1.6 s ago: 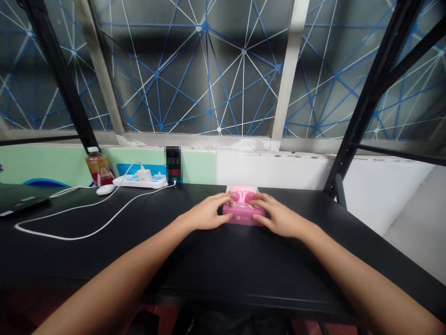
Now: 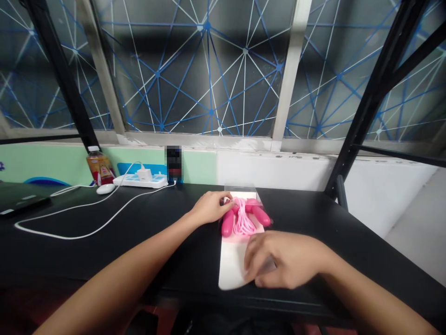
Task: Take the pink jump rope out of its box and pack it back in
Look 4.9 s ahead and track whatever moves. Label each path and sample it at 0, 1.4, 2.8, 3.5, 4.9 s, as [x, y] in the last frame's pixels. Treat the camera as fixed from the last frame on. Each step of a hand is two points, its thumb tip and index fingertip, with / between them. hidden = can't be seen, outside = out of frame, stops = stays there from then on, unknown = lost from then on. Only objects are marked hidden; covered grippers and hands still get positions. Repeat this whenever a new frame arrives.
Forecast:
pink jump rope: [243, 218] [245, 231] [240, 222] [243, 213] [243, 198]
pink and white cardboard insert: [240, 242] [249, 258] [245, 246] [242, 239] [244, 212]
left hand: [234, 204]/[233, 201] [235, 221]/[229, 213] [220, 205]/[229, 201] [223, 210]/[235, 206] [226, 215]/[233, 207]
right hand: [261, 286]/[245, 288] [253, 221]/[253, 214] [248, 239]/[231, 233] [238, 302]/[226, 270] [264, 219]/[257, 211]

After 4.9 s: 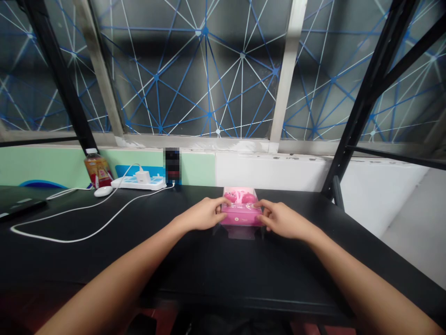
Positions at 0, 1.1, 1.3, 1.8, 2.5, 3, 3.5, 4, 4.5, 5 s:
pink jump rope: [240, 198] [239, 199] [239, 199] [238, 199] [240, 202] [237, 207] [241, 224] [245, 230] [245, 229] [241, 228]
clear plastic box: [241, 206] [239, 206] [240, 207] [239, 207] [240, 208] [238, 205] [239, 195] stops
pink and white cardboard insert: [241, 212] [239, 212] [240, 213] [240, 213] [241, 216] [237, 224] [241, 252] [247, 254] [247, 254] [243, 255]
left hand: [224, 215]/[231, 207] [224, 218]/[234, 207] [227, 220]/[234, 208] [224, 216]/[231, 208] [231, 216]/[233, 212] [230, 216]/[232, 213] [231, 201]/[225, 200] [232, 211]/[230, 206] [234, 217]/[230, 212] [232, 219]/[231, 213]
right hand: [260, 218]/[254, 210] [256, 223]/[253, 220] [255, 221]/[249, 208] [258, 217]/[246, 206] [255, 215]/[249, 211] [249, 245]/[242, 243] [263, 313]/[249, 301] [252, 221]/[256, 208] [253, 214]/[259, 217] [236, 253]/[228, 232]

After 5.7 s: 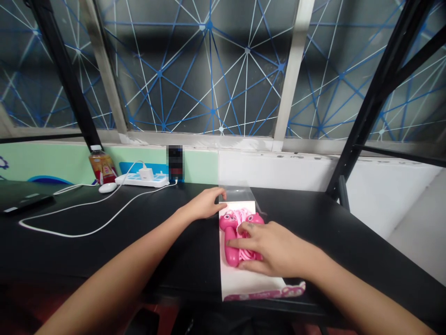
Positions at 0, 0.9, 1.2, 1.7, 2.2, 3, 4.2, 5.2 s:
pink jump rope: [242, 234] [242, 215] [241, 204] [241, 206] [243, 199] [243, 199] [243, 200] [244, 211]
clear plastic box: [238, 197] [243, 200] [242, 201] [241, 206] [243, 205] [243, 206] [244, 207] [245, 203]
pink and white cardboard insert: [246, 265] [240, 243] [239, 225] [241, 219] [243, 212] [243, 211] [244, 213] [242, 233]
left hand: [226, 205]/[225, 201] [223, 207]/[234, 204] [224, 209]/[233, 209] [230, 205]/[233, 211] [230, 218]/[235, 206] [228, 216]/[233, 208] [228, 215]/[236, 210] [233, 207]/[235, 205]
right hand: [241, 269]/[228, 248] [245, 311]/[234, 272] [243, 255]/[235, 241] [252, 228]/[247, 204] [260, 217]/[256, 211] [262, 219]/[258, 209] [265, 218]/[250, 206] [255, 265]/[250, 272]

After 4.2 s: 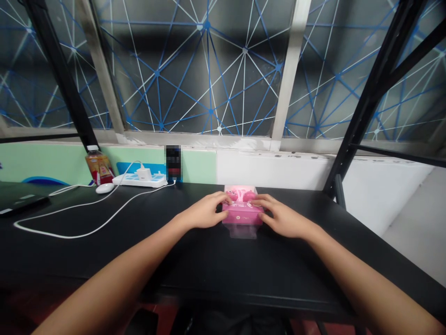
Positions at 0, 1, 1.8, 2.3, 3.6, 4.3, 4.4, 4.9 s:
pink jump rope: [241, 198] [242, 209] [247, 236] [246, 233] [243, 234] [245, 214] [247, 216] [244, 204]
clear plastic box: [242, 205] [242, 201] [240, 194] [240, 194] [236, 197] [244, 197] stops
pink and white cardboard insert: [242, 211] [240, 231] [249, 263] [249, 263] [245, 262] [247, 239] [247, 243] [245, 224]
left hand: [226, 213]/[234, 208] [231, 205]/[233, 203] [235, 229]/[230, 217] [236, 224]/[231, 217] [230, 209]/[229, 198] [234, 215]/[237, 203] [234, 213]/[236, 203] [234, 211]/[239, 207]
right hand: [262, 216]/[248, 204] [253, 260]/[247, 267] [252, 233]/[253, 214] [252, 221]/[258, 218] [243, 280]/[228, 240] [238, 258]/[237, 241] [245, 313]/[233, 278] [240, 265]/[230, 238]

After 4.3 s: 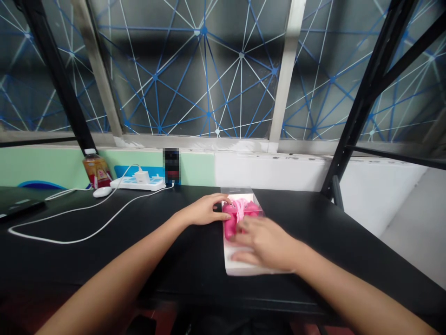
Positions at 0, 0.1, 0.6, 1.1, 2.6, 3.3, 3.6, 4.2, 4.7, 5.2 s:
pink jump rope: [240, 218] [242, 220] [239, 207] [239, 208] [237, 201] [238, 201] [239, 202] [239, 211] [237, 208] [239, 226]
pink and white cardboard insert: [242, 242] [243, 246] [241, 228] [240, 221] [237, 214] [238, 215] [240, 215] [240, 229] [235, 226] [239, 254]
left hand: [229, 218]/[233, 206] [229, 216]/[232, 206] [229, 215]/[234, 211] [230, 224]/[234, 209] [223, 220]/[234, 208] [230, 219]/[233, 209] [223, 219]/[233, 210] [228, 214]/[232, 213] [229, 213]/[230, 207] [230, 201]/[230, 195]
right hand: [232, 262]/[232, 244] [238, 318]/[227, 282] [234, 269]/[225, 242] [252, 228]/[249, 204] [253, 229]/[246, 228] [254, 220]/[244, 208] [261, 222]/[245, 207] [254, 248]/[243, 210] [247, 253]/[242, 263] [262, 310]/[245, 300]

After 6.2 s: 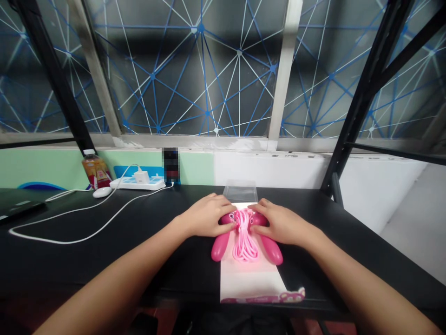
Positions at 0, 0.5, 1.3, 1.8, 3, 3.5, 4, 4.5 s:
pink jump rope: [245, 235] [245, 235] [244, 233] [240, 228] [239, 214] [238, 210] [239, 202] [240, 203]
clear plastic box: [240, 194] [240, 194] [240, 194] [238, 192] [239, 198] [238, 198] [240, 199] [240, 203]
pink and white cardboard insert: [248, 265] [248, 265] [248, 265] [242, 255] [241, 240] [239, 238] [240, 223] [241, 215]
left hand: [236, 227]/[238, 214] [238, 222]/[235, 214] [231, 222]/[234, 214] [224, 199]/[231, 194] [224, 205]/[231, 199] [220, 206]/[231, 200] [224, 210]/[233, 207] [230, 230]/[236, 207]
right hand: [253, 230]/[248, 209] [252, 222]/[246, 212] [247, 225]/[242, 211] [239, 251]/[225, 238] [235, 265]/[230, 250] [244, 292]/[227, 258] [246, 259]/[232, 233] [254, 220]/[252, 199]

